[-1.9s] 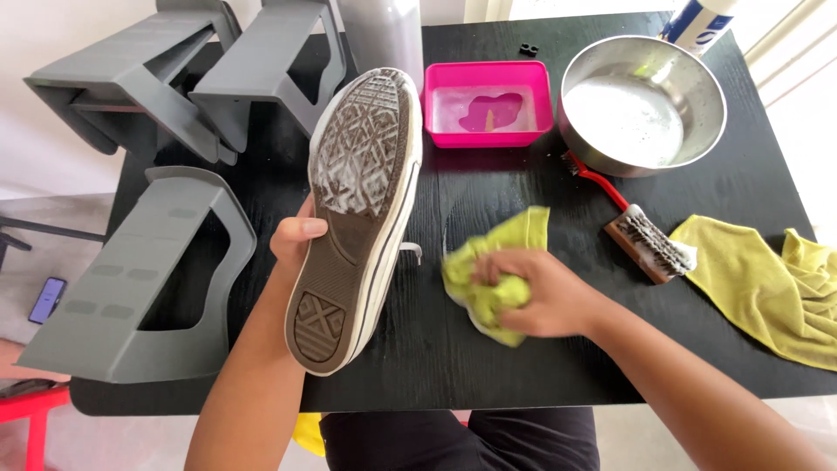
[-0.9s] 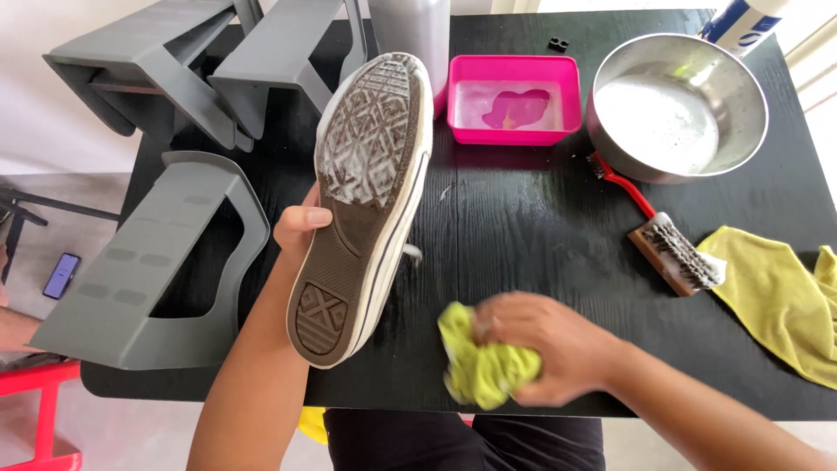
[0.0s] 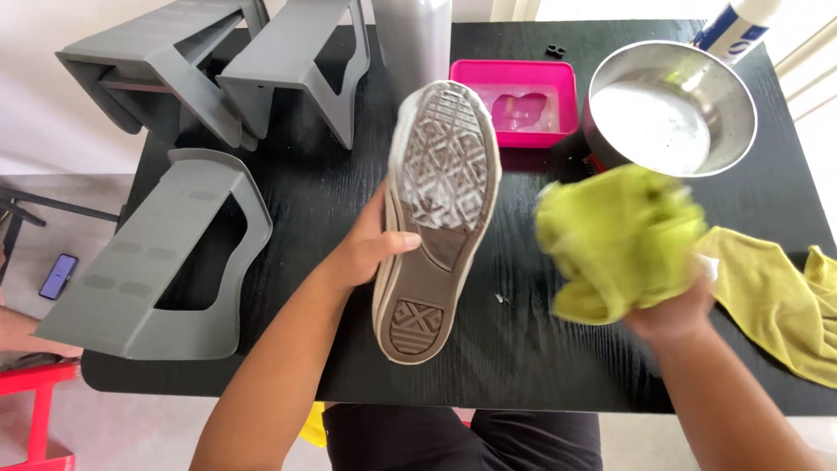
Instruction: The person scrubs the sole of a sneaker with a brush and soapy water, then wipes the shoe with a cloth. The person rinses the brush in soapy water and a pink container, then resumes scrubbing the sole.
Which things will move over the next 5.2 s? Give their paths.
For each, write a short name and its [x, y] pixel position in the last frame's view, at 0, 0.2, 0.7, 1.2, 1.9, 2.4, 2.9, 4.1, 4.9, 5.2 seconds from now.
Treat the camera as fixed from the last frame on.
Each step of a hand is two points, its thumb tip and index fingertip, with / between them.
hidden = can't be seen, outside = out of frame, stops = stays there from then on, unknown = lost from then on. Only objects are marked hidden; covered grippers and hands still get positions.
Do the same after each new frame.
gray canvas sneaker with brown sole: [435, 222] [441, 226] [436, 221] [420, 212] [437, 224] [461, 244] [461, 262] [471, 257] [477, 242] [459, 282]
lime green cloth: [617, 242] [616, 250] [529, 252] [527, 238] [553, 262] [569, 258] [543, 196] [588, 203] [573, 198] [502, 225]
left hand: [419, 241]/[416, 165] [424, 247]/[425, 167] [420, 240]/[421, 164] [405, 226]/[404, 165] [425, 244]/[427, 171] [454, 272]/[468, 212] [461, 293]/[479, 252] [478, 283]/[499, 227] [473, 274]/[481, 201] [471, 250]/[471, 198]
right hand: [570, 284]/[579, 242] [592, 256]/[598, 212] [519, 281]/[539, 214] [464, 248]/[471, 207] [528, 286]/[543, 248] [576, 272]/[587, 234] [541, 219]/[532, 157] [515, 220]/[520, 174] [577, 199]/[572, 143] [492, 259]/[468, 219]

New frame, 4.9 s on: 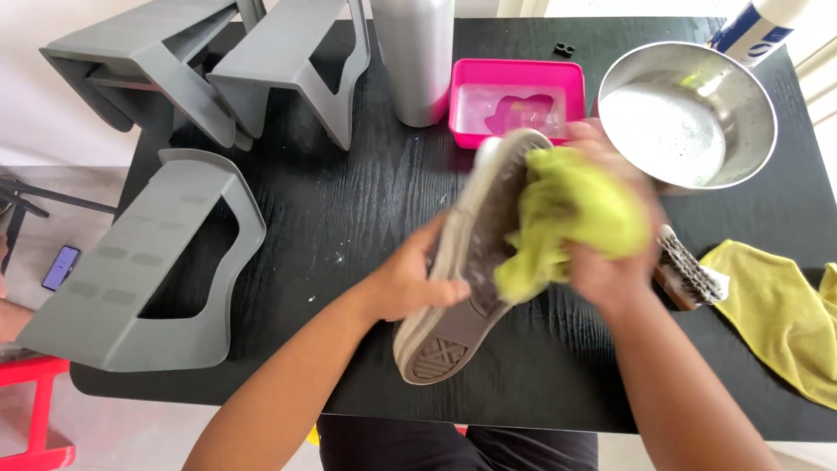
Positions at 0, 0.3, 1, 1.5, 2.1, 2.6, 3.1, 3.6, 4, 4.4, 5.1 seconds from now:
gray canvas sneaker with brown sole: [473, 255] [454, 298] [457, 254] [457, 218] [436, 292] [517, 247] [456, 265] [471, 292] [447, 225] [460, 272] [454, 283]
lime green cloth: [575, 216] [499, 245] [560, 283] [473, 271] [507, 251] [664, 220] [528, 247] [583, 235] [499, 291] [550, 273] [521, 254]
left hand: [468, 290]/[479, 211] [466, 265]/[468, 208] [423, 208]/[446, 194] [423, 203]/[447, 210] [443, 221]/[462, 211] [507, 296]/[490, 260] [446, 232]/[459, 237] [474, 249]/[483, 261] [410, 179]/[441, 191] [443, 215]/[466, 229] [449, 209]/[460, 238]
right hand: [580, 218]/[576, 155] [488, 276]/[462, 235] [521, 279]/[525, 249] [459, 324]/[430, 285] [505, 330]/[470, 254] [756, 208]/[686, 145] [493, 305]/[506, 241] [533, 259]/[590, 167] [465, 346]/[453, 312] [520, 299]/[539, 224] [498, 269]/[493, 239]

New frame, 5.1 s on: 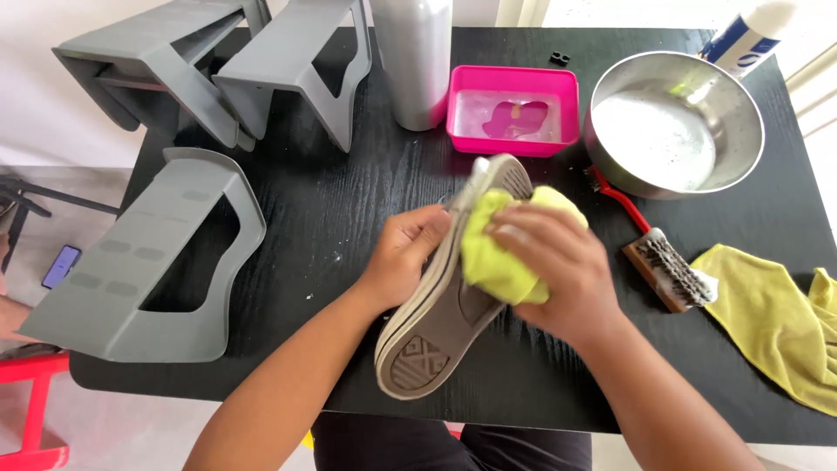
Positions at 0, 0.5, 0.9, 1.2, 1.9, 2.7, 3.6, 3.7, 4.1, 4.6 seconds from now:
gray canvas sneaker with brown sole: [451, 281] [444, 230] [441, 231] [465, 240] [567, 322] [413, 294] [497, 319] [504, 319] [451, 319] [517, 285]
lime green cloth: [513, 246] [559, 252] [572, 273] [639, 275] stops
yellow-green cloth: [772, 321] [772, 321] [772, 321] [772, 321] [780, 309] [567, 291] [613, 268] [612, 267] [578, 275] [754, 277]
left hand: [448, 209]/[458, 238] [399, 187]/[421, 185] [393, 190]/[416, 211] [433, 250]/[431, 255] [578, 376]/[565, 344] [524, 298]/[512, 309] [503, 374]/[500, 329] [504, 391]/[498, 322] [456, 325]/[450, 308] [451, 333]/[448, 297]
right hand: [493, 267]/[488, 238] [559, 273]/[560, 224] [558, 331]/[515, 287] [749, 310]/[784, 279] outside [556, 360]/[526, 332] [626, 251]/[599, 240] [625, 250]/[597, 241] [532, 287]/[542, 269] outside/[804, 278]

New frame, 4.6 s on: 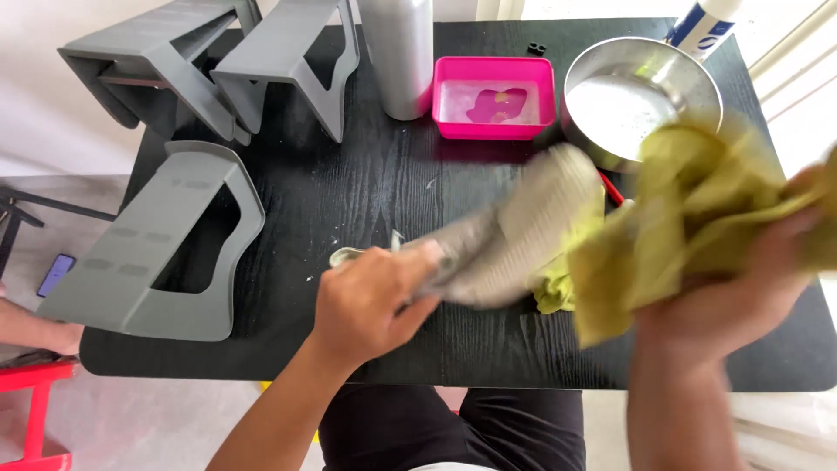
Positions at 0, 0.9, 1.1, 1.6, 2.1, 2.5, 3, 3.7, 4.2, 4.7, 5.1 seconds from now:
gray canvas sneaker with brown sole: [497, 242] [504, 290] [496, 292] [490, 204] [515, 242] [514, 238] [449, 220] [466, 191] [441, 299] [467, 251] [448, 210]
lime green cloth: [565, 268] [565, 268] [565, 268] [565, 268] [565, 268] [565, 268] [618, 250] [465, 254] [466, 183] [564, 149] [490, 248]
yellow-green cloth: [693, 216] [653, 241] [628, 255] [517, 317] [810, 222] [743, 254] stops
left hand: [440, 288]/[437, 257] [476, 285]/[484, 291] [454, 275]/[480, 286] [461, 289]/[436, 275] [493, 286]/[497, 242] [499, 272]/[501, 239] [408, 230]/[418, 192] [424, 208]/[430, 184] [435, 229]/[459, 201] [447, 236]/[470, 230] [416, 204]/[423, 181]
right hand: [782, 220]/[732, 212] [686, 257]/[614, 212] [648, 259]/[592, 244] [546, 323]/[539, 306] [806, 228]/outside [538, 309]/[559, 245] [619, 253]/[630, 219] [482, 314]/[461, 267] [480, 240]/[435, 202] [568, 143]/[572, 142] [499, 282]/[486, 267]

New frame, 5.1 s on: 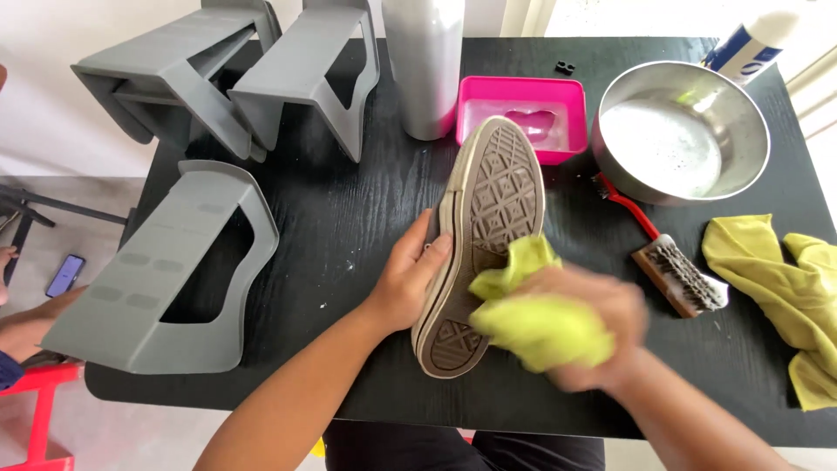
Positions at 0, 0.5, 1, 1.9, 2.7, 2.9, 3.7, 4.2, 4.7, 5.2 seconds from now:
gray canvas sneaker with brown sole: [479, 246] [516, 207] [473, 206] [485, 223] [480, 233] [501, 255] [544, 331] [585, 402] [529, 255] [523, 277]
lime green cloth: [539, 311] [572, 210] [631, 204] [566, 224] [542, 215] stops
left hand: [445, 240]/[452, 212] [485, 286]/[494, 253] [470, 230]/[483, 228] [434, 238]/[454, 229] [443, 242]/[463, 231] [458, 256]/[477, 253] unknown
right hand: [544, 344]/[526, 320] [562, 237]/[632, 225] [679, 187]/[628, 148] [545, 227]/[604, 144] [499, 314]/[481, 253] [541, 239]/[573, 151] [650, 261]/[581, 193] [640, 263]/[552, 209] [587, 213]/[566, 200] [596, 214]/[564, 175]

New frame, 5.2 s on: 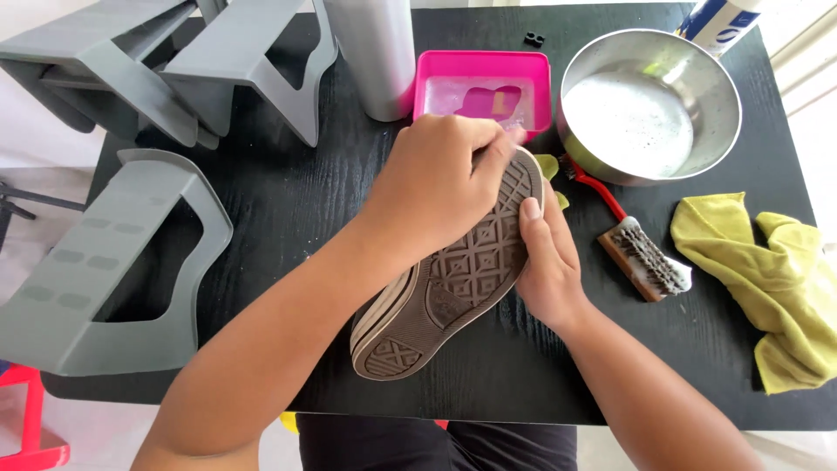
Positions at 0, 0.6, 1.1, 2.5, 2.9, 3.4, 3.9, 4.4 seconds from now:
gray canvas sneaker with brown sole: [458, 268] [450, 237] [386, 237] [348, 181] [354, 181] [346, 228] [330, 251] [314, 260]
lime green cloth: [551, 177] [551, 177] [516, 198] [485, 226] [470, 218] [470, 218] [456, 224] [462, 194]
left hand: [523, 135]/[512, 171] [459, 240]/[473, 183] [402, 218]/[411, 178] [328, 189]/[322, 150] [336, 217]/[309, 163] [436, 299]/[434, 228] [440, 270]/[437, 209] [441, 276]/[405, 211]
right hand: [532, 199]/[505, 157] [544, 192]/[511, 148] [531, 192]/[537, 164] [488, 231]/[508, 173] [421, 292]/[445, 196] [454, 300]/[466, 195] [477, 254]/[470, 191] [501, 208]/[526, 192]

